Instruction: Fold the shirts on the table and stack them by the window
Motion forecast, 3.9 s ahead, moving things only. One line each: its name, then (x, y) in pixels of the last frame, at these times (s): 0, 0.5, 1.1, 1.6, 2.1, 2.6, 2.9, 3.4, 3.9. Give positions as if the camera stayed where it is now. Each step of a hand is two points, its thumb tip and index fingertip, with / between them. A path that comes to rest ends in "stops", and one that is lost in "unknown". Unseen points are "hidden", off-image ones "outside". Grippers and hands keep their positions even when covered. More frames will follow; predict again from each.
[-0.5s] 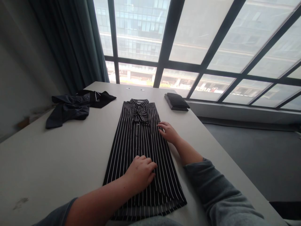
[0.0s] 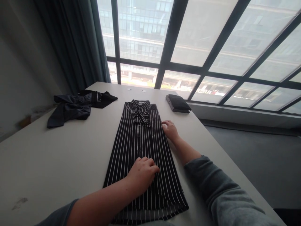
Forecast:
left hand: (153, 173)/(159, 172) (157, 178)/(158, 178) (156, 180)/(155, 181) (150, 189)/(151, 188) (157, 195)/(153, 191) (147, 179)/(145, 178) (119, 192)/(128, 180) (94, 211)/(107, 194) (100, 190)/(111, 185)
right hand: (163, 125)/(161, 123) (145, 113)/(146, 110) (144, 110)/(145, 107) (142, 114)/(142, 111) (141, 117)/(141, 111) (157, 192)/(145, 171) (158, 207)/(145, 184) (182, 195)/(171, 193) (182, 195)/(171, 190)

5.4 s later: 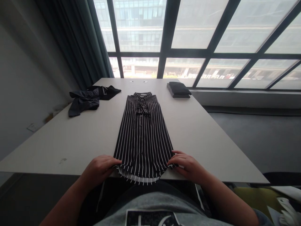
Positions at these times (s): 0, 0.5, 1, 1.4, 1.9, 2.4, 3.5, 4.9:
black shirt with white stripes: (142, 134) (143, 124) (143, 123) (143, 123) (143, 123) (143, 120) stops
left hand: (114, 166)/(120, 163) (117, 135)/(120, 134) (123, 128)/(124, 128) (122, 126)/(122, 128) (124, 131)/(123, 129) (123, 124)/(121, 124) (143, 132)/(144, 124) (120, 144)/(120, 142)
right hand: (175, 165)/(167, 166) (169, 133)/(166, 132) (166, 130)/(163, 129) (164, 129)/(162, 125) (164, 130)/(162, 126) (166, 123)/(163, 121) (153, 127)/(151, 117) (169, 143)/(166, 142)

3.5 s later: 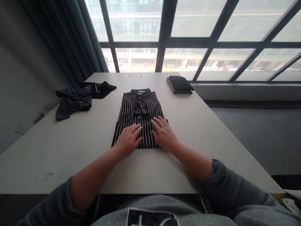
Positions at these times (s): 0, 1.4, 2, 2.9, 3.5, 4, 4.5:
black shirt with white stripes: (141, 122) (142, 122) (143, 129) (143, 137) (144, 141) stops
left hand: (142, 137)/(143, 127) (115, 152)/(116, 149) (114, 159)/(116, 162) (123, 107)/(122, 106) (127, 101)/(126, 100) (129, 100)/(129, 99) (129, 98)/(128, 96)
right hand: (153, 131)/(150, 118) (171, 148)/(168, 147) (175, 155)/(172, 159) (158, 107)/(156, 102) (157, 101)/(154, 98) (153, 100)/(153, 98) (154, 98)/(153, 95)

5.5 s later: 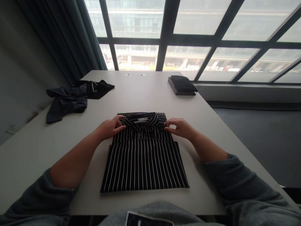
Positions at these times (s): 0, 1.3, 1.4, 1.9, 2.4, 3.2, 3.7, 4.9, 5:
left hand: (125, 127)/(125, 118) (127, 141)/(132, 136) (128, 143)/(134, 137) (119, 133)/(123, 130) (120, 133)/(123, 133) (118, 129)/(115, 125) (115, 127)/(113, 122) (133, 139)/(133, 138) (132, 138)/(132, 138)
right hand: (165, 128)/(165, 129) (156, 142)/(149, 131) (156, 142)/(149, 132) (157, 137)/(154, 137) (159, 137)/(157, 139) (162, 129)/(165, 120) (167, 130)/(165, 126) (160, 138)/(159, 137) (160, 137)/(160, 138)

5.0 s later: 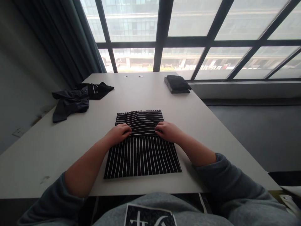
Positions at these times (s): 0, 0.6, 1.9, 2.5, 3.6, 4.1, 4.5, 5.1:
left hand: (131, 132)/(131, 133) (131, 131)/(135, 131) (117, 133)/(117, 130) (115, 130)/(116, 130) (119, 132)/(116, 134) (127, 123)/(130, 119) (129, 129)/(131, 122) (122, 127)/(122, 121)
right hand: (156, 131)/(156, 132) (156, 130)/(153, 129) (163, 129)/(159, 126) (163, 127)/(160, 126) (165, 128)/(162, 128) (163, 122)/(159, 122) (158, 129)/(156, 120) (162, 127)/(158, 122)

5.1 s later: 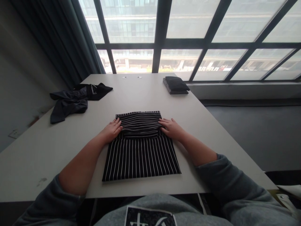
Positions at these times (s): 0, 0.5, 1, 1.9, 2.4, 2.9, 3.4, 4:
left hand: (121, 127)/(121, 122) (117, 126)/(115, 119) (118, 128)/(116, 121) (117, 127)/(116, 122) (119, 127)/(114, 121) (118, 126)/(117, 125) (122, 117)/(119, 112) (121, 114)/(118, 111)
right hand: (161, 128)/(157, 123) (164, 123)/(161, 123) (163, 127)/(160, 125) (162, 126)/(160, 124) (160, 124)/(161, 122) (161, 123)/(160, 121) (157, 117)/(155, 114) (157, 115)/(156, 111)

